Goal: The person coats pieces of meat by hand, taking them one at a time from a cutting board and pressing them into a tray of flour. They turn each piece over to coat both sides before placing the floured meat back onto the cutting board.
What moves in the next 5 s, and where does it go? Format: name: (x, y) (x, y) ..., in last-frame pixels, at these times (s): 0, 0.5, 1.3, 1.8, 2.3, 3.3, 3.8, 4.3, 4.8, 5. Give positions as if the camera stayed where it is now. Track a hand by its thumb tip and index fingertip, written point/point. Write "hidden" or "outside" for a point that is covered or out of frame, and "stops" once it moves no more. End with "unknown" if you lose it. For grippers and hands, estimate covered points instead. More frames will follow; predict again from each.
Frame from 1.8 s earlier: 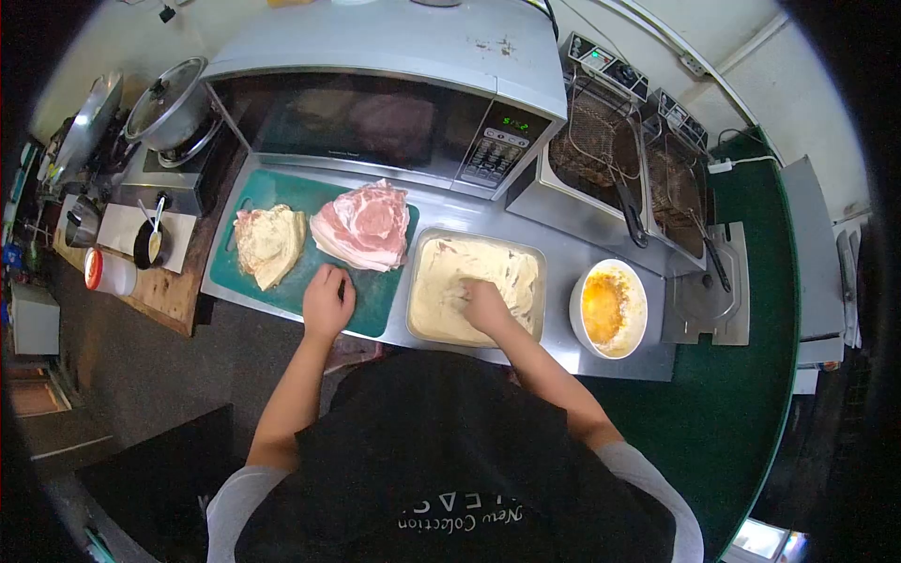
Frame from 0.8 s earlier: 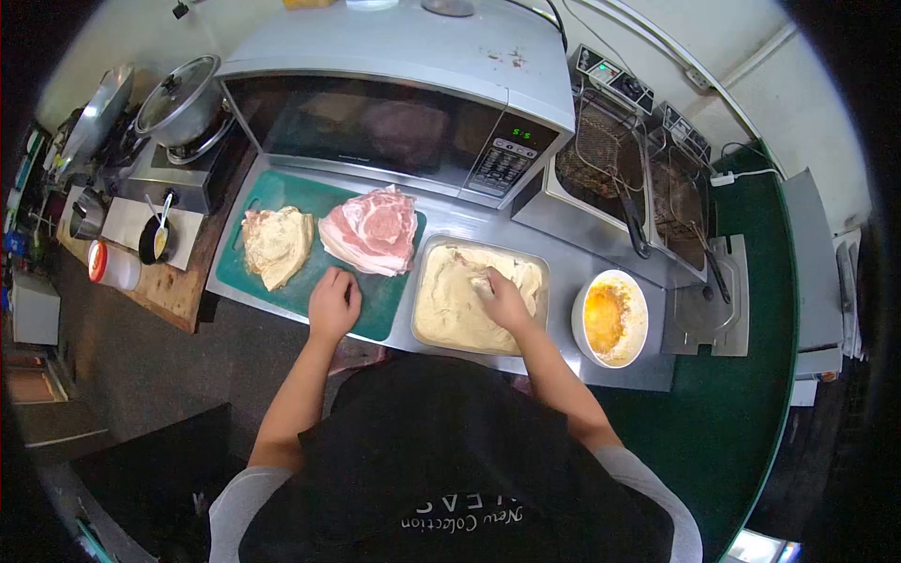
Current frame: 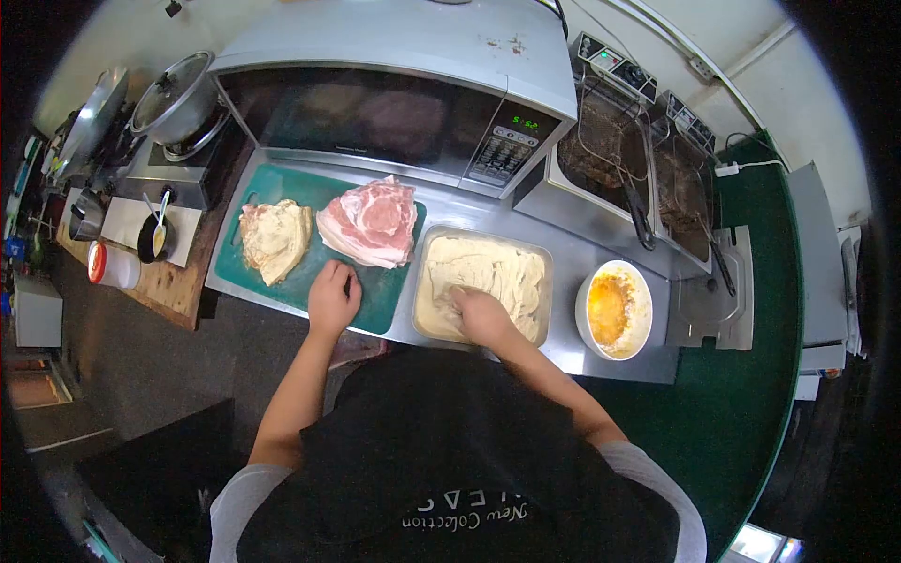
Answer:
flour-coated pork slice: (465, 281) (466, 286) (465, 288) (466, 286) (465, 284) (489, 281) (506, 282) (414, 240) (291, 195) (258, 208)
right hand: (457, 312)/(455, 295) (501, 330)/(508, 314) (494, 287)/(495, 280) (481, 284)/(493, 264) (475, 286)/(491, 272) (487, 282)/(491, 266) (511, 279)/(514, 267) (402, 220)/(399, 213) (261, 180)/(266, 175) (255, 215)/(251, 207)

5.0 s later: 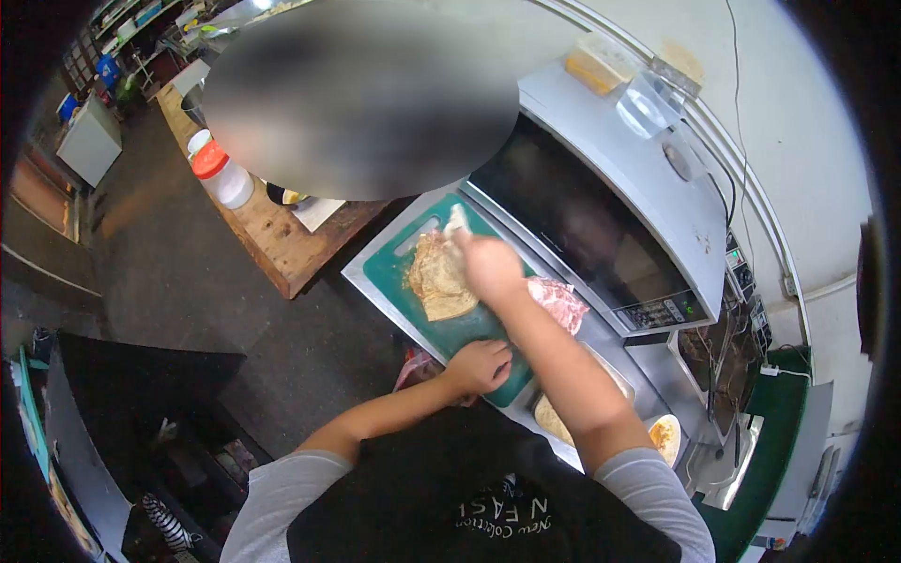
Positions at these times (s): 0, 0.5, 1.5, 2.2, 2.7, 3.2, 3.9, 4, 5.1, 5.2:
flour-coated pork slice: (456, 245) (451, 269) (451, 277) stops
pork slice with fat rim: (558, 304) (558, 304) (539, 310) (634, 399) (586, 405) (585, 403) (593, 406) stops
right hand: (466, 258)/(464, 247) (427, 308)/(431, 300) (555, 325)/(572, 317) (640, 395)/(654, 382) (607, 407)/(620, 398) (608, 405)/(619, 391) (572, 407)/(582, 386) (574, 405)/(584, 386) (573, 439)/(564, 432) (573, 437)/(562, 428)

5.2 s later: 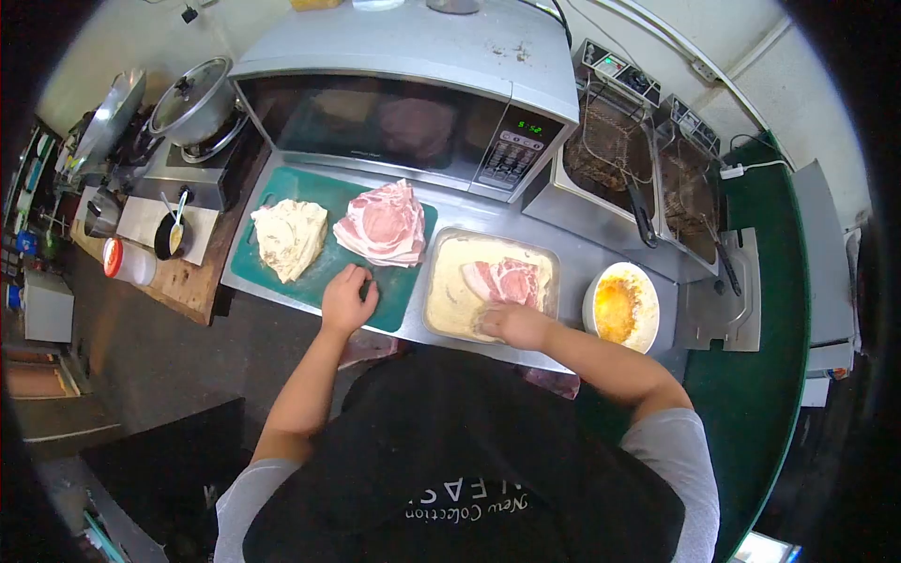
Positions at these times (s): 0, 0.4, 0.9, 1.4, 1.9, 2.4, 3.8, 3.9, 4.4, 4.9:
left hand: (373, 286)/(366, 280) (372, 287)/(366, 281) (374, 286)/(369, 279) (457, 313)/(456, 296) (488, 335)/(489, 325) (502, 298)/(513, 278) (481, 293)/(481, 277) (470, 296)/(474, 280) (444, 300)/(453, 288) (462, 297)/(468, 278)
right hand: (497, 332)/(480, 328) (484, 282)/(482, 272) (503, 324)/(493, 312) (509, 329)/(512, 326) (502, 333)/(508, 333) (521, 299)/(527, 290) (509, 282)/(507, 266) (493, 281)/(491, 266) (447, 291)/(446, 275) (507, 289)/(505, 280)

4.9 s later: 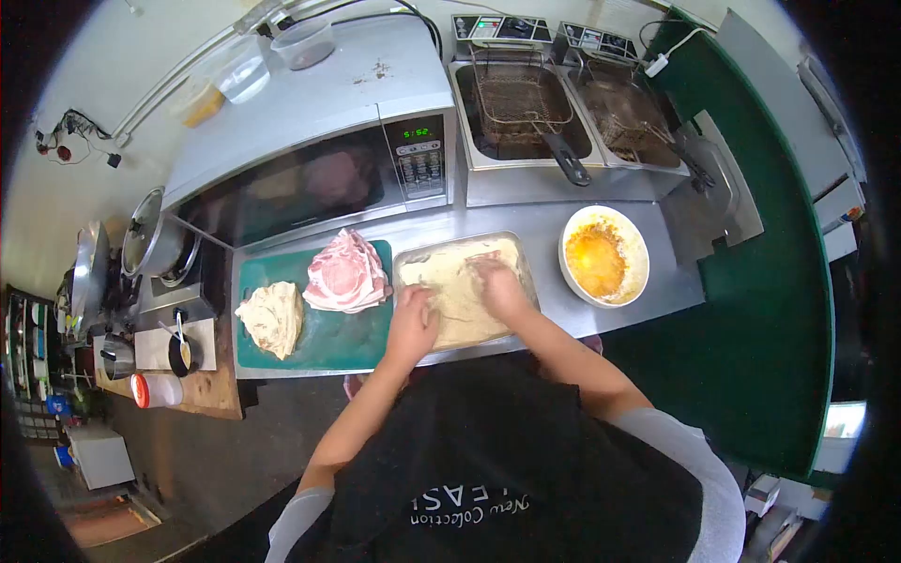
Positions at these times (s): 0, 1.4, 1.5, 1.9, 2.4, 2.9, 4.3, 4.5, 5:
pork slice with fat rim: (472, 286) (470, 290) (472, 285) (478, 287) (461, 310) (464, 312) stops
left hand: (432, 312)/(431, 292) (455, 313)/(449, 275) (458, 308)/(448, 265) (446, 300)/(448, 282) (432, 312)/(440, 306) (437, 337)/(431, 321) (441, 340)/(436, 309) (459, 331)/(453, 303) (446, 336)/(440, 327)
right hand: (476, 286)/(471, 278) (495, 287)/(497, 274) (488, 291)/(491, 276) (493, 289)/(490, 267) (491, 309)/(475, 305) (497, 326)/(502, 317) (497, 321)/(493, 312) (488, 320)/(489, 310) (497, 323)/(502, 314)

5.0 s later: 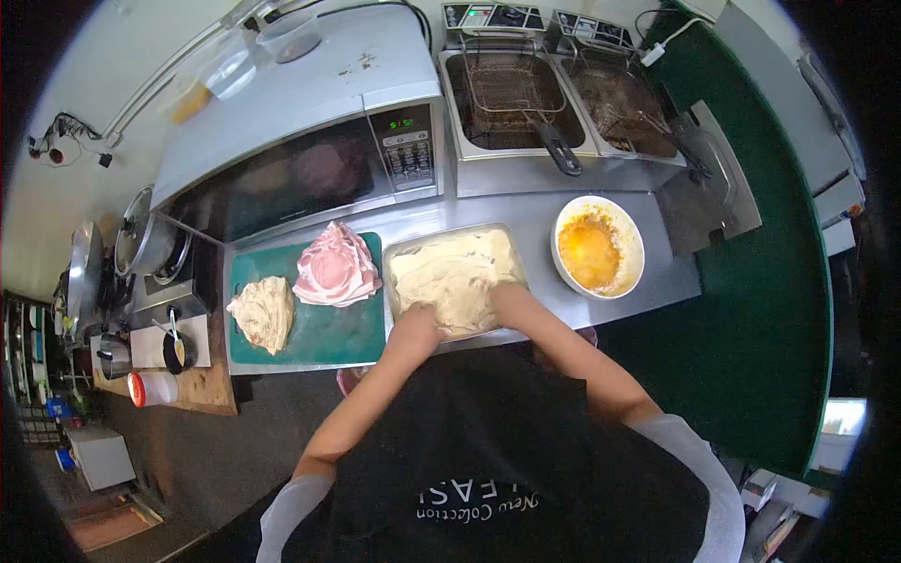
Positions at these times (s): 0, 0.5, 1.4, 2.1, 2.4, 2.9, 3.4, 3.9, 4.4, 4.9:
pork slice with fat rim: (459, 301) (461, 293) (456, 286) (460, 256) (464, 259) (384, 259) (243, 308) (256, 308) (250, 314) (247, 312)
left hand: (437, 329)/(430, 320) (426, 312)/(432, 308) (427, 304)/(430, 278) (426, 274)/(418, 257) (433, 280)/(426, 266) (358, 287)/(349, 271) (243, 328)/(238, 320) (260, 337)/(246, 325) stops
right hand: (489, 315)/(494, 306) (484, 281)/(485, 268) (472, 275)/(469, 260) (483, 244)/(480, 235) (490, 247)/(485, 235) (404, 241)/(401, 228) (238, 291)/(238, 285) (254, 289)/(256, 285) (249, 298)/(240, 282) (271, 331)/(263, 320)

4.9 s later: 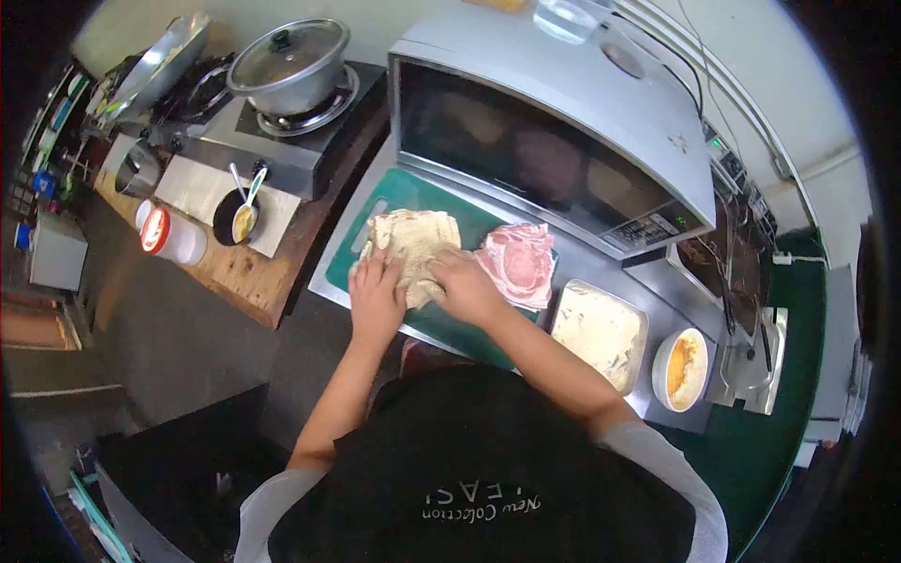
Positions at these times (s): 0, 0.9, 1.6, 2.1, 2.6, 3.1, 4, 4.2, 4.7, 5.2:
pink pork slice: (518, 263) (523, 262) (523, 263) (540, 268) (556, 270) (588, 306) (592, 326) stops
left hand: (400, 286)/(395, 259) (509, 257)/(512, 229) (510, 252)/(505, 241) (529, 258)/(528, 245) (551, 265)/(548, 256) (590, 299)/(591, 285) (566, 337)/(571, 320) (569, 342)/(570, 330) (567, 368)/(559, 354) (564, 365)/(560, 349)
right hand: (432, 289)/(428, 270) (643, 357)/(651, 357) (620, 378)/(625, 378) (628, 369)/(643, 358) (557, 358)/(562, 320) (580, 345)/(580, 329) (579, 361)/(578, 346) (607, 362)/(606, 350) (594, 378)/(605, 364) (586, 374)/(596, 359)

